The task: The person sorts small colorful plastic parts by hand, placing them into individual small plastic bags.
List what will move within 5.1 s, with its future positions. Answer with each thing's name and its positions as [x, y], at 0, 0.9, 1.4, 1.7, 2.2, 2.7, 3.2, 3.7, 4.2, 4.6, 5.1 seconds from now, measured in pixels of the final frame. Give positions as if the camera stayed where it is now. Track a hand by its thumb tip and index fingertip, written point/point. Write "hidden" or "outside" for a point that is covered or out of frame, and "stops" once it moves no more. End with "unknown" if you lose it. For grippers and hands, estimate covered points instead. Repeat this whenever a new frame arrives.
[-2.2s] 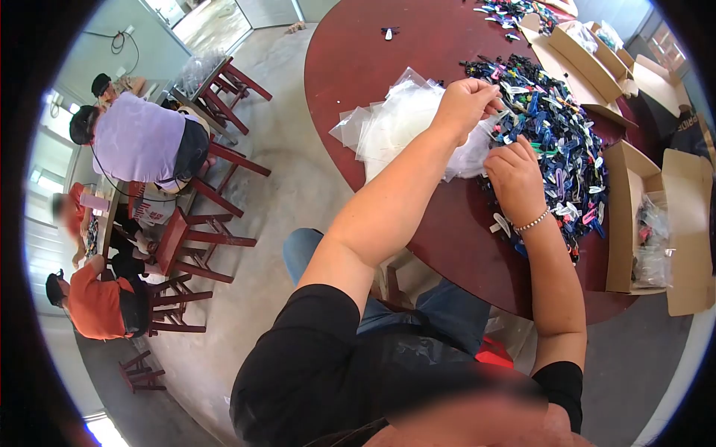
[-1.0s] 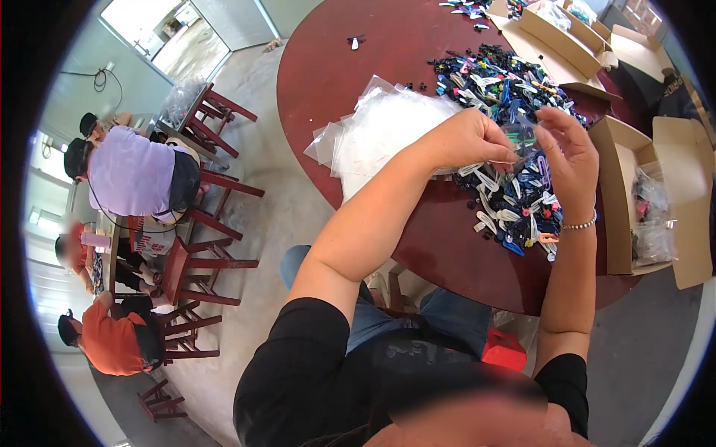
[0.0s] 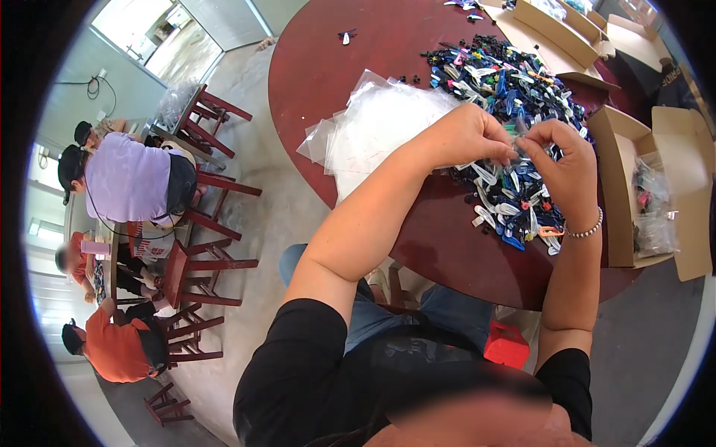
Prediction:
small clear plastic bag: [517, 139] [517, 140] [523, 145] [517, 141] [512, 160] [511, 139] [540, 141] [534, 148] [529, 139] [528, 137] [529, 144]
left hand: [511, 157]/[508, 157] [513, 163]/[509, 165] [508, 160]/[517, 158] [496, 141]/[513, 128] [496, 145]/[501, 147] [505, 122]/[505, 119] [511, 169]/[522, 156] [517, 190]/[523, 181] [513, 171]/[520, 158] stops
right hand: [527, 145]/[534, 137] [530, 146]/[532, 131] [532, 157]/[527, 144] [541, 164]/[526, 151] [517, 183]/[507, 173] [537, 141]/[536, 127] [548, 145]/[548, 140] [518, 177]/[524, 174] [531, 207]/[534, 193] [524, 201]/[525, 190] [546, 187]/[548, 171]

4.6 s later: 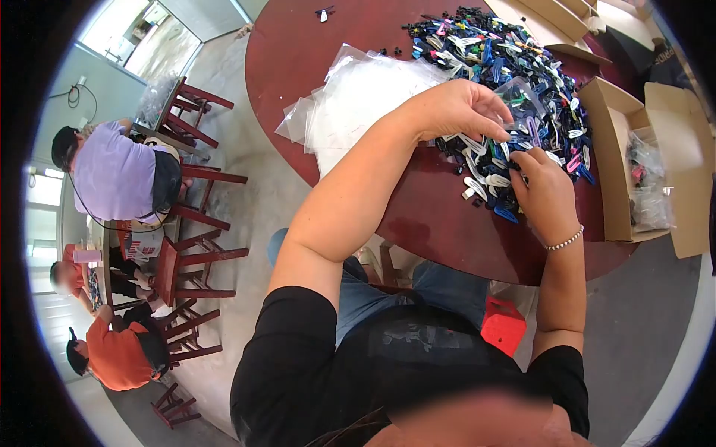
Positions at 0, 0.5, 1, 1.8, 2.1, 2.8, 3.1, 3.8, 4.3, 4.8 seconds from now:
small clear plastic bag: [518, 104] [519, 111] [516, 92] [492, 64] [521, 103] [497, 70] [502, 75] [518, 88] [515, 84] [508, 74]
left hand: [505, 139]/[509, 124] [508, 142]/[510, 128] [505, 129]/[509, 116] [492, 84]/[495, 88] [508, 130]/[510, 122] [494, 86]/[496, 89] unknown
right hand: [516, 172]/[517, 160] [540, 155]/[541, 139] [539, 116]/[543, 105] [494, 151]/[489, 142] [546, 124]/[551, 109] [510, 163]/[517, 154] [515, 151]/[519, 144] [553, 117]/[556, 112] [516, 169]/[518, 156] [515, 151]/[517, 145]

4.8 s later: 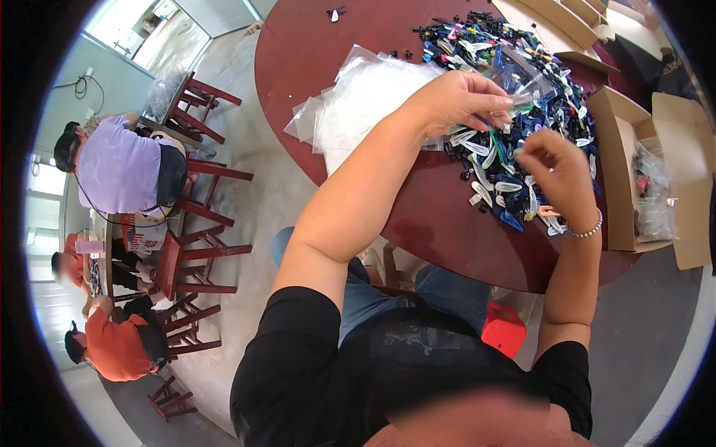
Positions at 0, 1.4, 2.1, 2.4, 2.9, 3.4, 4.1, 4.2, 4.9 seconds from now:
small clear plastic bag: [519, 82] [657, 172] [651, 170] [651, 170] [651, 170] [651, 170] hidden hidden hidden
small clear plastic bag: hidden hidden hidden [429, 128] [450, 125] [517, 102] [515, 83] [517, 87] [524, 99]
left hand: [506, 102]/[507, 106] [519, 130]/[520, 131] [512, 104]/[514, 110] [448, 45]/[453, 49] [471, 56]/[476, 66] [509, 113]/[510, 121] [506, 104]/[501, 116] [507, 91]/[511, 95] [521, 117]/[527, 132]
right hand: [523, 158]/[525, 153] [680, 172]/[671, 173] [643, 187]/[647, 179] [460, 161]/[453, 143] [502, 131]/[503, 129] [548, 111]/[548, 108] [522, 122]/[520, 110] [530, 116]/[532, 113] [538, 116]/[540, 90]

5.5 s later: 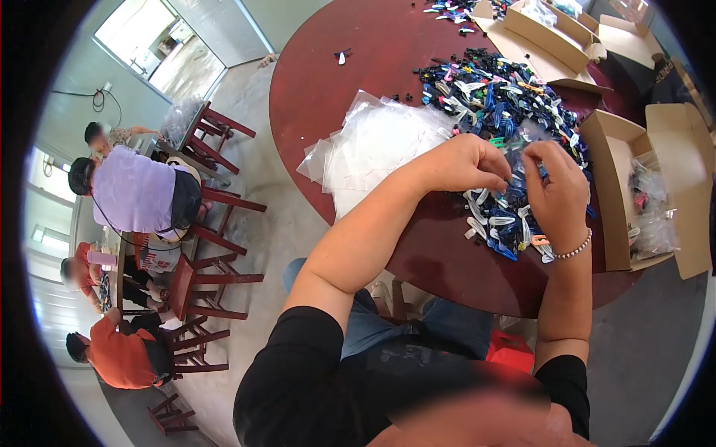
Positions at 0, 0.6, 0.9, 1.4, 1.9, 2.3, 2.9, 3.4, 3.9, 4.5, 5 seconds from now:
small clear plastic bag: [519, 156] [533, 166] [534, 168] [525, 175] [515, 143] [499, 128] [498, 122] [498, 122] [498, 124] [502, 146] [476, 112]
left hand: [503, 186]/[506, 184] [499, 179]/[506, 170] [498, 190]/[512, 175] [494, 220]/[521, 192] [493, 183]/[505, 164] [492, 161]/[496, 146] [492, 156]/[495, 141] [492, 157]/[494, 142] [492, 157]/[495, 144] [501, 185]/[509, 163] [488, 139]/[488, 130]
right hand: [524, 162]/[527, 158] [518, 177]/[515, 167] [519, 180]/[516, 173] [498, 203]/[501, 198] [544, 164]/[545, 160] [517, 202]/[518, 195] [509, 178]/[505, 165] [501, 183]/[498, 171] [508, 184]/[502, 175] [524, 154]/[526, 138] [463, 203]/[451, 191]

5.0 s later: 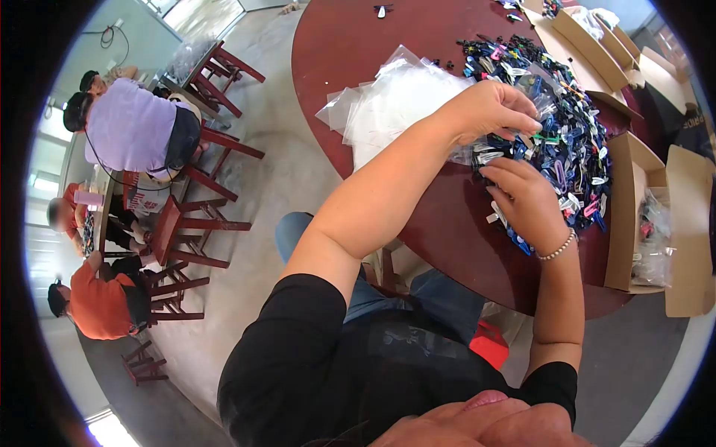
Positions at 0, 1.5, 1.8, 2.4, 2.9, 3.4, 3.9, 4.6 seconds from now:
small clear plastic bag: [534, 98] [543, 98] [547, 107] [555, 127] [547, 105] [531, 90] [530, 83] [524, 77]
brown plastic clip: hidden hidden hidden hidden [536, 145] [527, 138] [511, 128] [559, 136]
left hand: [538, 129]/[536, 120] [542, 125]/[537, 125] [541, 131]/[539, 128] [541, 154]/[546, 143] [542, 127]/[542, 125] [536, 112]/[532, 110] [536, 109]/[531, 108] [530, 106]/[526, 103]
right hand: [497, 186]/[489, 171] [460, 190]/[453, 177] [462, 194]/[453, 184] [576, 156]/[585, 142] [575, 155]/[573, 143] [533, 164]/[534, 155] [519, 145]/[519, 133] [560, 141]/[561, 139]

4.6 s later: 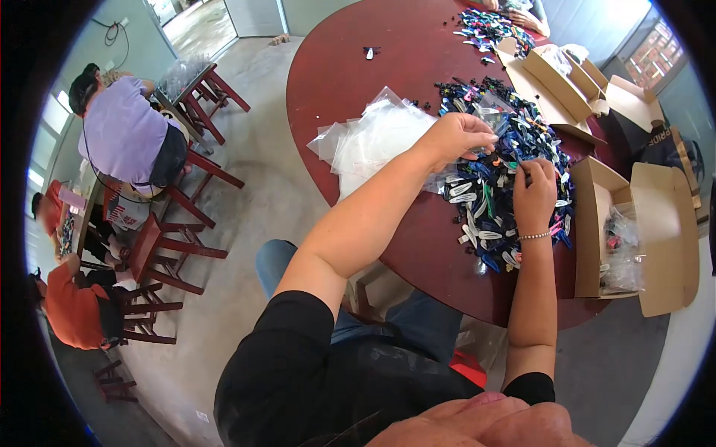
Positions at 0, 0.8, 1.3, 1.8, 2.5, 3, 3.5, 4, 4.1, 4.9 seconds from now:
small clear plastic bag: [491, 115] [490, 123] [520, 166] [523, 160] [573, 165] [625, 229] [621, 233] stops
brown plastic clip: [521, 164] [507, 168] [527, 172] hidden hidden hidden hidden hidden hidden hidden
left hand: [496, 139]/[492, 137] [498, 143]/[497, 140] [510, 193]/[513, 184] [513, 175]/[526, 183] [508, 191]/[517, 186] [512, 193]/[519, 189] [511, 187]/[518, 184] [457, 98]/[459, 101] [453, 99]/[457, 100] [457, 93]/[455, 90]
right hand: [522, 168]/[524, 167] [516, 167]/[513, 165] [531, 174]/[538, 159] [538, 170]/[535, 166] [587, 173]/[586, 170] [633, 236]/[632, 240] [635, 237]/[639, 240] [479, 182]/[478, 170] [453, 177]/[447, 161] [447, 144]/[443, 135]

